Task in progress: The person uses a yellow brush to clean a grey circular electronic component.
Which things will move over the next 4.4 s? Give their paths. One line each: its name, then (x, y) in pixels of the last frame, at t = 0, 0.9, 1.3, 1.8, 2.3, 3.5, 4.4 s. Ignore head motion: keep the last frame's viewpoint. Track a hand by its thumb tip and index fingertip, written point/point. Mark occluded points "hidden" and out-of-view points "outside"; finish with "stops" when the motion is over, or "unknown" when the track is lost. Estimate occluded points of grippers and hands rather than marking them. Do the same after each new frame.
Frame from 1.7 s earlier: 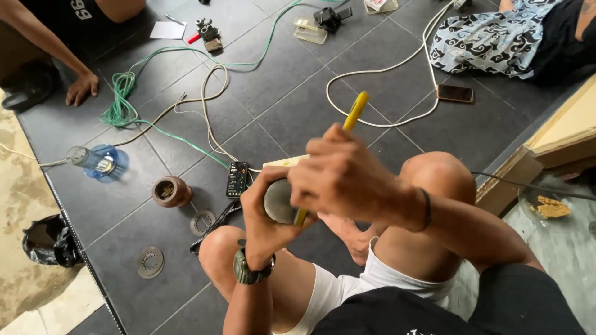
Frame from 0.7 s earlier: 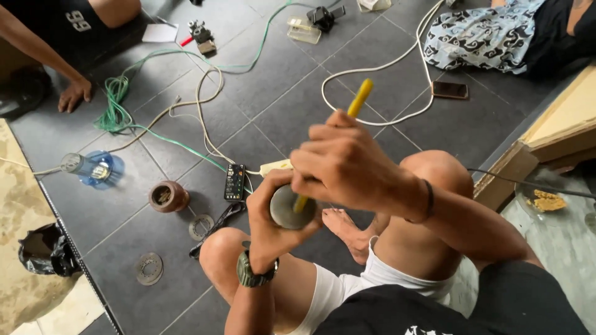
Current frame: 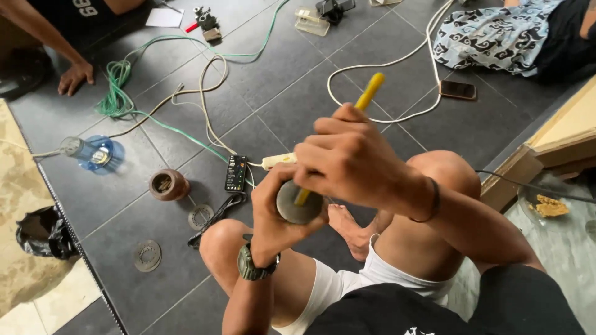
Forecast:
yellow brush: (364, 99) (348, 112) (333, 107) (336, 91) (296, 73) (355, 21) (368, 85)
microphone with round grey head: (299, 202) (294, 198) (285, 193) (276, 191) (257, 171) (286, 141) (299, 180)
left hand: (326, 202)/(308, 176) (323, 202)/(301, 172) (309, 200)/(289, 171) (300, 190)/(280, 167) (281, 172)/(263, 153) (309, 146)/(297, 119) (322, 188)/(310, 161)
right hand: (290, 160)/(317, 170) (284, 166)/(308, 184) (273, 163)/(293, 179) (275, 138)/(300, 158) (242, 140)/(265, 147) (277, 84)/(307, 96) (288, 146)/(313, 156)

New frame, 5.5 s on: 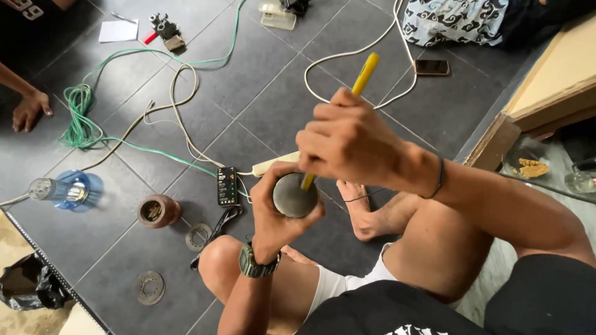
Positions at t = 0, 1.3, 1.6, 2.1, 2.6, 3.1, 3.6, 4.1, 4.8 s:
yellow brush: (361, 82) (363, 84) (358, 92) (356, 101) (357, 99) (366, 89) (358, 103) (361, 92) (364, 91)
microphone with round grey head: (294, 195) (295, 198) (296, 199) (297, 196) (299, 199) (302, 195) (297, 199) (302, 197) (307, 198)
left hand: (320, 195)/(303, 172) (318, 198)/(303, 174) (322, 201)/(303, 176) (324, 202)/(306, 174) (324, 203)/(308, 177) (325, 197)/(311, 173) (324, 204)/(306, 175) (327, 199)/(309, 175) (331, 199)/(313, 180)
right hand: (294, 145)/(319, 153) (290, 155)/(318, 160) (286, 168)/(313, 170) (291, 176)/(316, 179) (291, 172)/(316, 176) (297, 158)/(320, 165) (294, 171)/(318, 179) (291, 159)/(316, 166) (292, 158)/(319, 162)

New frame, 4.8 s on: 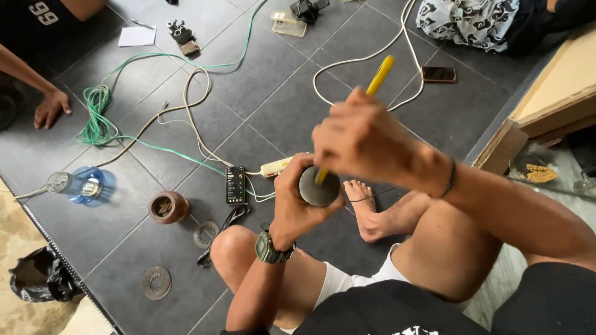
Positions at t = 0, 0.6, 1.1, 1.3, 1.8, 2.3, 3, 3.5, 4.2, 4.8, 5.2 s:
yellow brush: (376, 83) (370, 86) (368, 89) (364, 89) (368, 96) (365, 90) (374, 92) (376, 109) (395, 86) (377, 106) (389, 91)
microphone with round grey head: (319, 186) (320, 187) (323, 185) (320, 185) (319, 188) (313, 198) (309, 195) (315, 193) (323, 193) stops
left hand: (341, 189)/(325, 169) (343, 190)/(323, 171) (347, 189)/(325, 167) (344, 187)/(321, 167) (346, 194)/(324, 166) (331, 196)/(316, 175) (338, 194)/(317, 174) (347, 201)/(326, 170) (346, 196)/(333, 168) (350, 196)/(329, 172) (350, 192)/(330, 166)
right hand: (306, 146)/(331, 150) (304, 152)/(323, 156) (302, 152)/(323, 157) (300, 153)/(318, 157) (313, 151)/(334, 164) (306, 147)/(334, 158) (310, 152)/(330, 164) (319, 169)/(333, 187) (331, 135)/(345, 151) (315, 166)/(329, 179) (319, 139)/(341, 156)

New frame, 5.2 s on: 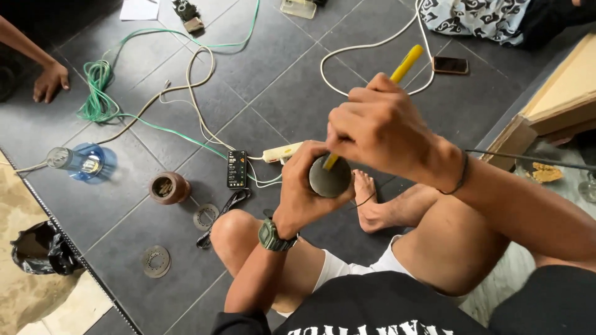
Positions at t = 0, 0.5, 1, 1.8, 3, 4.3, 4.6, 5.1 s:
yellow brush: (401, 71) (379, 102) (403, 70) (376, 106) (404, 75) (404, 79) (403, 76) (404, 83)
left hand: (354, 177)/(335, 150) (348, 183)/(335, 159) (362, 184)/(342, 157) (345, 173)/(334, 166) (349, 178)/(332, 154) (349, 177)/(331, 153) stops
right hand: (325, 120)/(347, 139) (306, 169)/(328, 173) (321, 127)/(346, 136) (303, 171)/(330, 172) (319, 131)/(341, 141) (321, 133)/(345, 147) (324, 129)/(349, 144) (325, 133)/(347, 150)

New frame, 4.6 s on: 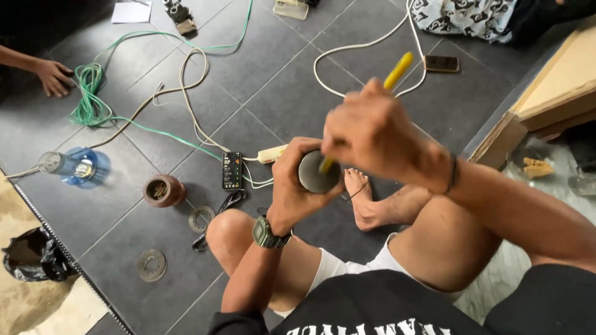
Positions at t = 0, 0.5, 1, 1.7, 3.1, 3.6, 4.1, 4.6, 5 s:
yellow brush: (394, 76) (395, 82) (367, 85) (364, 69) (329, 190) (345, 180) (356, 133) (345, 137) (342, 107)
microphone with round grey head: (319, 172) (314, 170) (302, 151) (309, 117) (278, 196) (295, 208) (298, 156) (288, 155) (292, 158)
left hand: (345, 173)/(325, 151) (343, 172)/(322, 149) (338, 155)/(310, 132) (338, 121)/(312, 96) (290, 186)/(269, 180) (319, 193)/(287, 187) (318, 155)/(294, 136) (314, 149)/(285, 135) (311, 159)/(289, 139)
right hand: (318, 129)/(343, 143) (319, 132)/(341, 149) (366, 65)/(393, 82) (357, 76)/(350, 67) (302, 209)/(298, 201) (309, 198)/(324, 189) (320, 143)/(324, 137) (308, 153)/(309, 146) (305, 137)/(310, 129)

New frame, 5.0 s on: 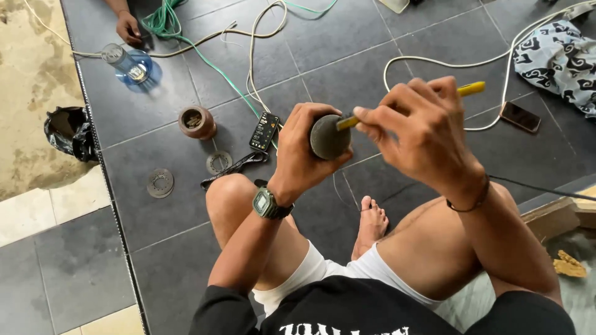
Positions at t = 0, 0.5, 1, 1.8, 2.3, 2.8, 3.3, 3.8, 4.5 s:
yellow brush: (405, 105) (384, 122) (390, 118) (395, 117) (389, 128) (408, 108) (383, 134) (408, 107) (408, 120)
microphone with round grey head: (330, 137) (327, 140) (331, 143) (334, 147) (336, 147) (340, 146) (337, 145) (340, 149) (343, 150)
left hand: (347, 146)/(336, 116) (349, 143)/(335, 121) (354, 146)/(338, 124) (360, 155)/(341, 128) (347, 153)/(344, 129) (359, 157)/(347, 127) (352, 150)/(345, 130) (357, 161)/(347, 130) (371, 163)/(350, 132)
right hand: (353, 120)/(362, 114) (330, 144)/(337, 143) (335, 146)/(343, 141) (340, 147)/(346, 138) (334, 158)/(341, 151) (351, 133)/(362, 126) (331, 164)/(341, 157) (354, 131)/(365, 128) (341, 162)/(363, 151)

